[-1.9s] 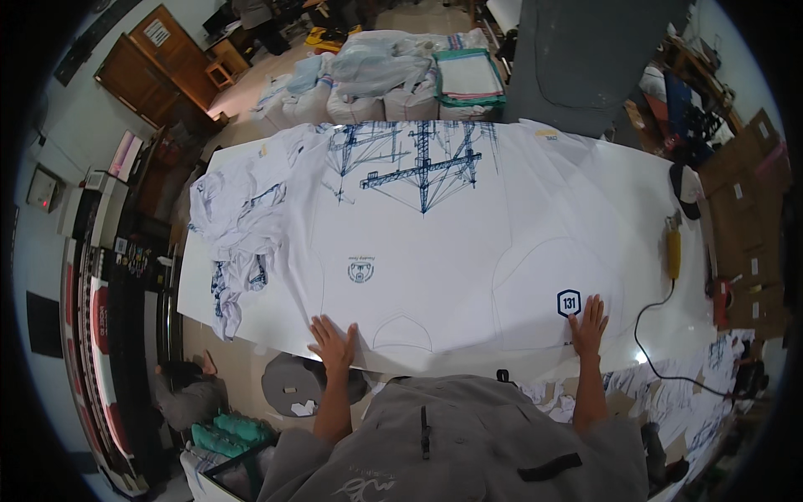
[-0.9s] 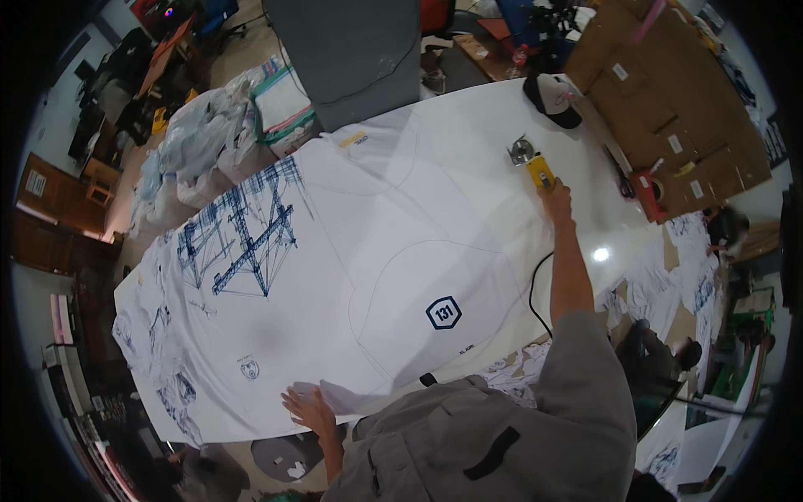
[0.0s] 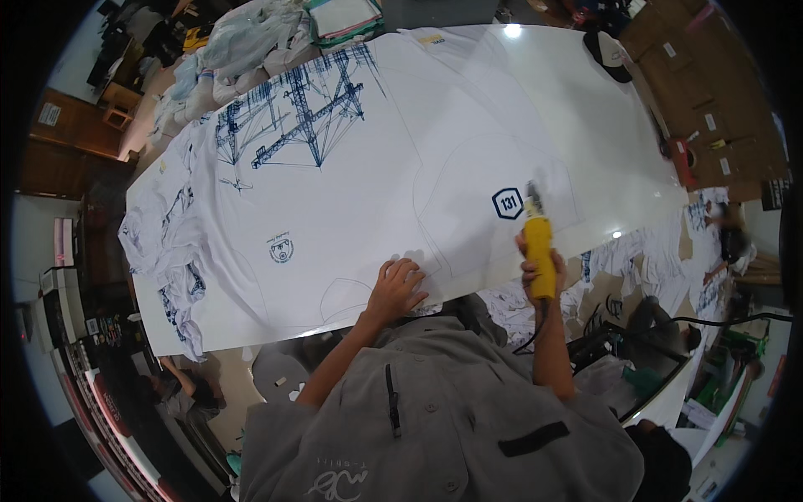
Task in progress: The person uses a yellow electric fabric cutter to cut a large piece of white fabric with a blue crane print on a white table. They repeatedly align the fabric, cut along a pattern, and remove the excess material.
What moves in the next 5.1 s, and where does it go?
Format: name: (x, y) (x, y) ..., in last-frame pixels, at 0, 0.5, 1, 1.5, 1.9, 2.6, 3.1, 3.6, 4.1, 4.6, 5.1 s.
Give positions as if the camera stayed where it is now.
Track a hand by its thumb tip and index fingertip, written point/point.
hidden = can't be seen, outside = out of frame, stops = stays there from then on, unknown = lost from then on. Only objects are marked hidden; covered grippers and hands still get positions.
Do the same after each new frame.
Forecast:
yellow electric fabric cutter: (537, 242) (454, 335) (450, 318) (433, 301) (410, 279) (376, 250) (378, 232) (382, 215) (395, 198) (400, 197) (394, 151)
left hand: (424, 292)/(421, 275) (430, 285)/(427, 278) (429, 289)/(427, 282) (428, 291)/(430, 283) (427, 296)/(431, 284) (430, 300)/(435, 283) (432, 301)/(436, 282) (431, 302)/(436, 283) (433, 302)/(438, 282) (417, 261)/(417, 242) (414, 264)/(415, 246)
right hand: (556, 252)/(527, 236) (478, 347)/(494, 303) (475, 332)/(480, 289) (469, 319)/(474, 273) (459, 298)/(463, 249) (441, 263)/(449, 213) (437, 242)/(448, 190) (435, 222)/(451, 171) (440, 210)/(458, 159) (450, 215)/(458, 164) (439, 183)/(443, 133)

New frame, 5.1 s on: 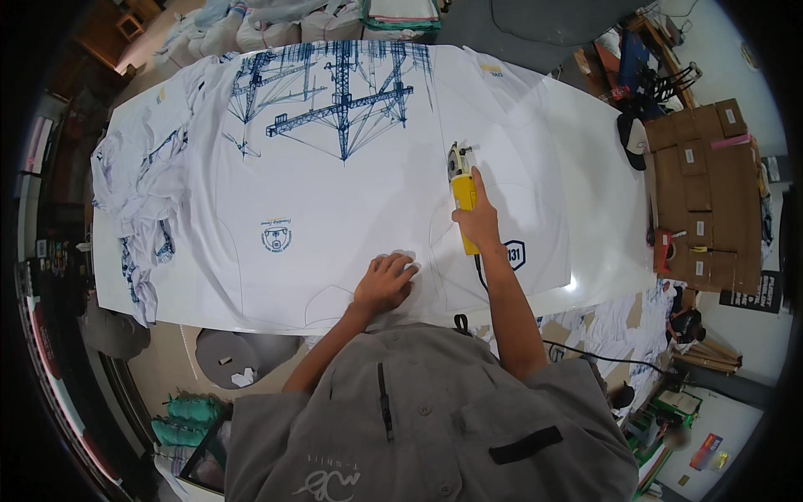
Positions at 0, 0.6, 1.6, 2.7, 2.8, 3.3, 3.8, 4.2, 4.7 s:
yellow electric fabric cutter: (463, 190) (454, 127) (484, 156) (477, 259) (471, 262) (459, 199) (458, 183) (455, 165) (448, 117)
white fabric with blue crane print: (348, 195) (346, 193) (341, 183) (339, 228) (339, 232) (341, 240) (344, 245) stops
left hand: (409, 285)/(416, 268) (409, 289)/(413, 273) (328, 216)/(306, 189) unknown
right hand: (459, 216)/(478, 169) (451, 153)/(467, 110) (482, 175)/(505, 141) (475, 292)/(491, 242) (469, 291)/(484, 241) (458, 226)/(472, 176) (456, 209)/(469, 159) (454, 190)/(466, 141) (446, 139)/(456, 95)

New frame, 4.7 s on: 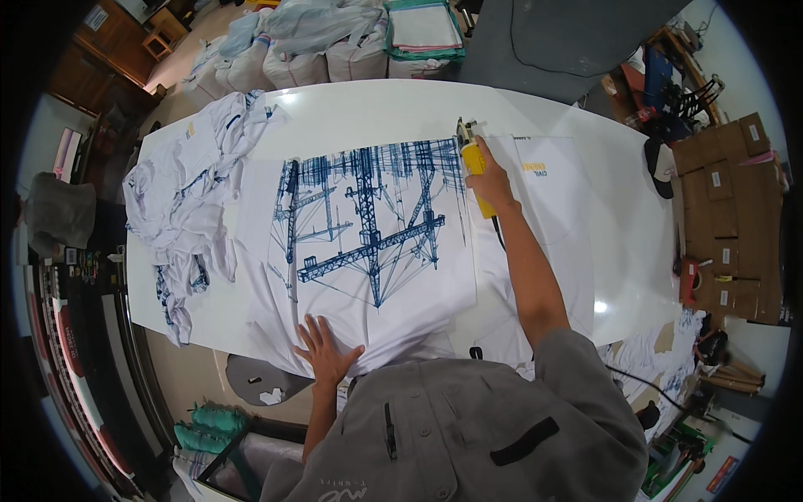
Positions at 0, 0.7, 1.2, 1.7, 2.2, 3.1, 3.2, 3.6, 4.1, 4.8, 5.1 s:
yellow electric fabric cutter: (473, 159) (623, 257) (652, 337) (616, 323) (588, 313) (528, 320) (529, 321) (521, 322) (516, 325) (499, 324) (475, 326)
white fabric with blue crane print: (374, 286) (372, 270) (372, 270) (386, 232) (481, 183) (424, 228) (424, 230) (429, 239) (431, 245) (424, 241) (423, 237)
white fabric piece with yellow logo: (550, 232) (528, 246) (599, 198) (600, 182) stops
left hand: (364, 349)/(318, 319) (502, 330)/(507, 287) (638, 232)/(639, 195) (452, 158)/(422, 148) (424, 196)/(399, 180) (475, 354)/(471, 334) (485, 359)/(478, 339) (501, 356)/(481, 340) stops
right hand: (471, 182)/(481, 136) (615, 266)/(626, 254) (645, 345)/(658, 333) (610, 336)/(621, 316) (582, 334)/(595, 303) (547, 338)/(534, 302) (551, 337)/(531, 305) (545, 329)/(517, 310) (539, 330)/(510, 312) (524, 331)/(495, 311) (502, 332)/(469, 312)

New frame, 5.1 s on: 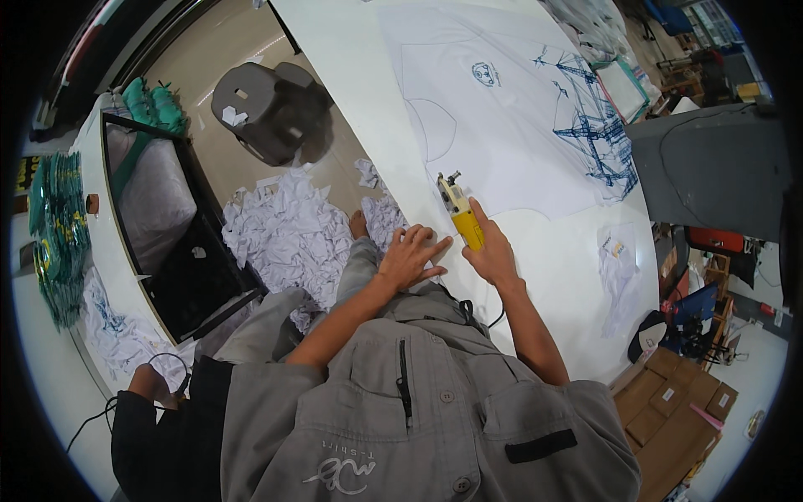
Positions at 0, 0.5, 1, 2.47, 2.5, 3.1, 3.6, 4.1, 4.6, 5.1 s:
yellow electric fabric cutter: (462, 216) (442, 181) (430, 224) (425, 189) (426, 188) (447, 178) (457, 159) (463, 164) (470, 157) (474, 148)
white fabric with blue crane print: (514, 119) (512, 117) (508, 111) (502, 102) (502, 103) (506, 100) (507, 100) (508, 104) stops
left hand: (444, 273)/(449, 239) (438, 277)/(436, 258) (400, 155)/(408, 141) (400, 163)/(418, 157) (399, 164)/(419, 157) (400, 166)/(417, 158) (400, 166)/(418, 156) (428, 185)/(442, 165) (433, 188)/(442, 168) (435, 186)/(441, 169)
right hand: (469, 250)/(475, 198) (451, 219)/(455, 165) (417, 259)/(449, 218) (391, 201)/(445, 198) (393, 202)/(447, 198) (423, 199)/(469, 177) (441, 188)/(478, 155) (453, 195)/(483, 155) (468, 189)/(485, 143) (482, 180)/(485, 130)

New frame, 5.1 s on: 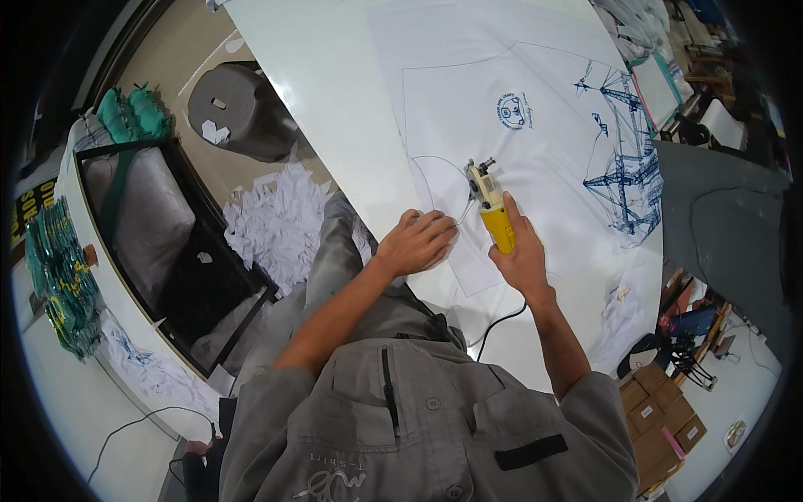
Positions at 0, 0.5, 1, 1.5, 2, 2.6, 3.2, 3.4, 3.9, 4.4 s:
yellow electric fabric cutter: (493, 211) (489, 199) (474, 185) (454, 184) (436, 223) (426, 227) (373, 220) (358, 207) (358, 196) (366, 196)
white fabric with blue crane print: (540, 157) (538, 156) (536, 156) (537, 157) (536, 155) (536, 155) (533, 147) (526, 151) stops
white neckline fabric scrap: hidden hidden hidden (429, 197) (376, 222) hidden hidden hidden hidden hidden
left hand: (446, 246)/(454, 230) (447, 246)/(454, 230) (446, 247)/(454, 231) (450, 245)/(454, 232) (373, 265)/(372, 252) (343, 164)/(345, 150) (428, 125)/(465, 115) (415, 134)/(452, 118) (403, 144)/(450, 121) (401, 147)/(449, 123)
right hand: (497, 248)/(509, 193) (502, 236)/(502, 177) (494, 221)/(483, 163) (479, 217)/(458, 162) (446, 259)/(448, 203) (420, 268)/(449, 216) (335, 234)/(396, 232) (315, 216)/(375, 224) (317, 199)/(374, 214) (327, 199)/(385, 215)

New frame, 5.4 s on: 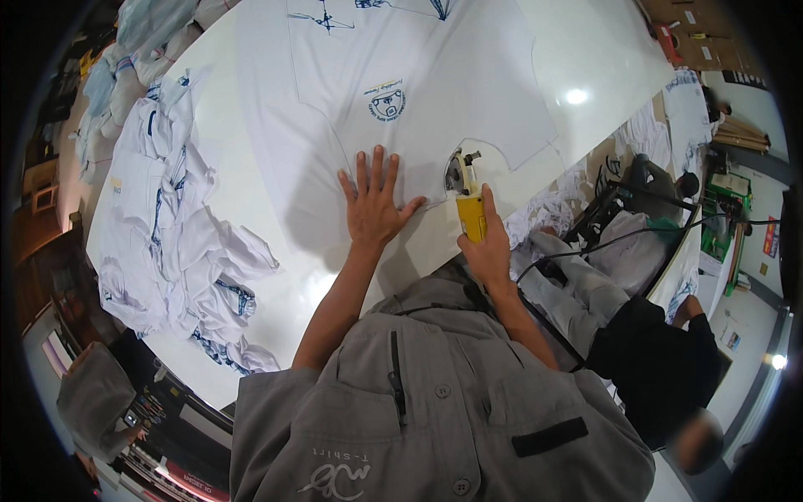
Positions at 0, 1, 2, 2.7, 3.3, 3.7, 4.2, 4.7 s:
yellow electric fabric cutter: (468, 202) (489, 192) (442, 194) (389, 199) (300, 194) (441, 99) (611, 143) (601, 161)
white fabric with blue crane print: (414, 88) (407, 79) (407, 79) (407, 79) (407, 79) (407, 79) (418, 56) (476, 74)
white fabric offcut strip: hidden hidden hidden (338, 224) (296, 220) hidden hidden hidden
left hand: (422, 198)/(393, 155) (383, 253)/(346, 259) (388, 249)/(351, 255) (395, 247)/(358, 250) (346, 220)/(308, 216) (464, 230)/(456, 219) (525, 142)/(523, 109) (445, 127)/(424, 100)
right hand: (466, 236)/(490, 184) (520, 199)/(482, 177) (476, 199)/(429, 176) (426, 206)/(374, 179) (331, 208)/(279, 165) (449, 140)/(442, 65) (607, 161)/(612, 129) (599, 179)/(607, 147)

